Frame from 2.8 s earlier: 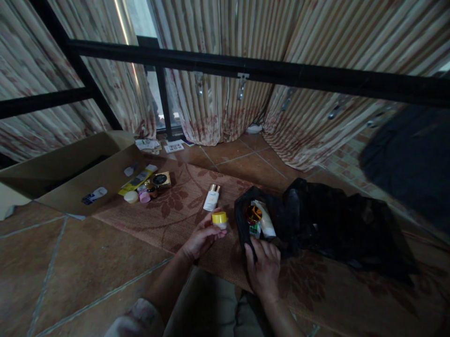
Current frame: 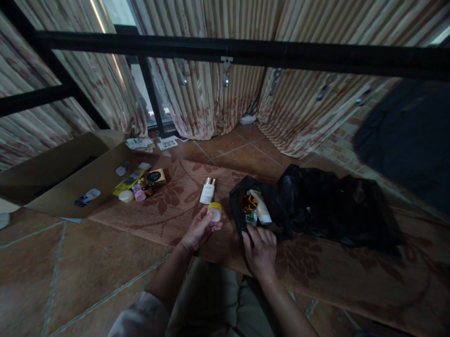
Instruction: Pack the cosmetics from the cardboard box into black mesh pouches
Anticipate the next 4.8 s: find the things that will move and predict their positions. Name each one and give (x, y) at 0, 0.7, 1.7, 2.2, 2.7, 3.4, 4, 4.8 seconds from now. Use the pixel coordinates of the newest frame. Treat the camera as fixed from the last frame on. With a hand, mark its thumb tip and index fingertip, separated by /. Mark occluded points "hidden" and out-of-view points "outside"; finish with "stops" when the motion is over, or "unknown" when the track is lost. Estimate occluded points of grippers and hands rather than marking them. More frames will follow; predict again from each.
small jar with yellow lid: (214, 212) (209, 214) (209, 215) (209, 215) (211, 214) (239, 215) (377, 228) (349, 233)
left hand: (214, 213)/(216, 208) (220, 219)/(217, 208) (220, 224)/(217, 207) (220, 224)/(218, 207) (218, 219)/(217, 207) (211, 211)/(214, 204) (247, 224)/(241, 202) (272, 224)/(266, 219)
right hand: (245, 234)/(246, 226) (245, 235)/(246, 226) (245, 234)/(246, 226) (245, 235)/(246, 226) (245, 234)/(246, 226) (245, 236)/(245, 227) (246, 241)/(247, 228) (249, 247)/(245, 237)

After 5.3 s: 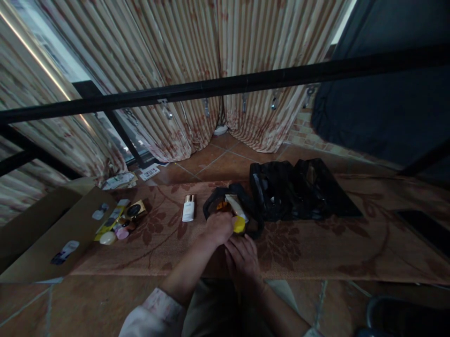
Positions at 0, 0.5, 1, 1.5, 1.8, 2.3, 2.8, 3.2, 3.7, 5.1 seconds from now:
left hand: (236, 219)/(233, 224) (233, 228)/(236, 224) (233, 226)/(233, 218) (232, 221)/(239, 216) (222, 212)/(222, 207) (226, 217)/(225, 204) (228, 217)/(227, 207) (231, 212)/(235, 202) (247, 235)/(249, 228) (238, 199)/(238, 195)
right hand: (229, 252)/(223, 242) (235, 252)/(228, 242) (251, 255)/(242, 246) (253, 253)/(243, 243) (253, 245)/(245, 234) (245, 234)/(241, 229) (247, 235)/(242, 230) (252, 240)/(245, 234) (254, 240)/(248, 236) (250, 236)/(244, 232)

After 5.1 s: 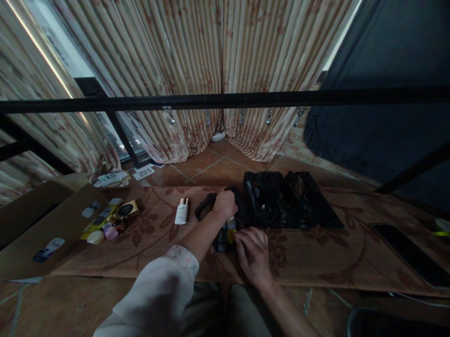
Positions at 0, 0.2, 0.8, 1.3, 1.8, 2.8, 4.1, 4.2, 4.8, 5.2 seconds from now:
white bottle with gold cap: (181, 212) (181, 212) (181, 212) (181, 212) (181, 211) (184, 224) stops
left hand: (231, 205)/(231, 202) (228, 202)/(229, 201) (218, 213)/(222, 209) (227, 228)/(230, 223) (182, 217)/(176, 212) (183, 227)/(185, 222) (188, 230)/(189, 221) stops
right hand: (240, 241)/(235, 237) (240, 242)/(235, 237) (240, 242)/(235, 237) (237, 241)/(233, 237) (238, 243)/(234, 235) (254, 250)/(255, 237) (244, 255)/(241, 251) stops

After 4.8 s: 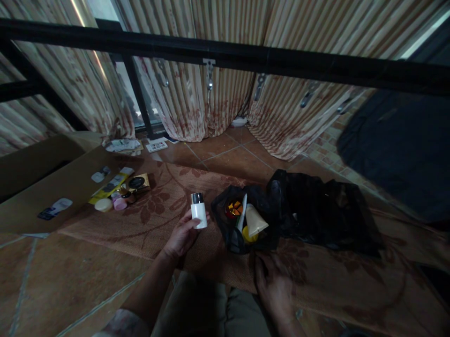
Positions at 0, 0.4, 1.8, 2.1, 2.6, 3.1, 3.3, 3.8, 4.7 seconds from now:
left hand: (201, 220)/(202, 210) (201, 220)/(202, 209) (199, 216)/(202, 209) (199, 216)/(202, 210) (200, 219)/(202, 211) (200, 219)/(202, 210) (200, 218)/(203, 210) (197, 214)/(201, 209) (186, 214)/(193, 207)

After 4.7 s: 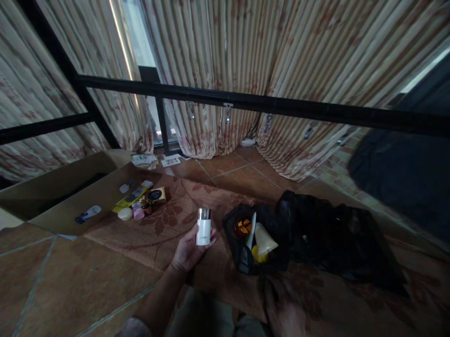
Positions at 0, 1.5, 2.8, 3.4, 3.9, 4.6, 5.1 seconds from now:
white bottle with gold cap: (204, 227) (206, 229) (206, 233) (213, 244) (212, 244) (213, 237) (250, 222)
left hand: (199, 227)/(205, 221) (201, 227)/(207, 223) (204, 232)/(209, 227) (217, 252)/(216, 237) (217, 252)/(217, 239) (220, 235)/(218, 232) (252, 228)/(249, 216)
right hand: (268, 285)/(265, 276) (269, 284)/(265, 276) (268, 284)/(263, 275) (269, 284)/(263, 276) (268, 272)/(265, 272) stops

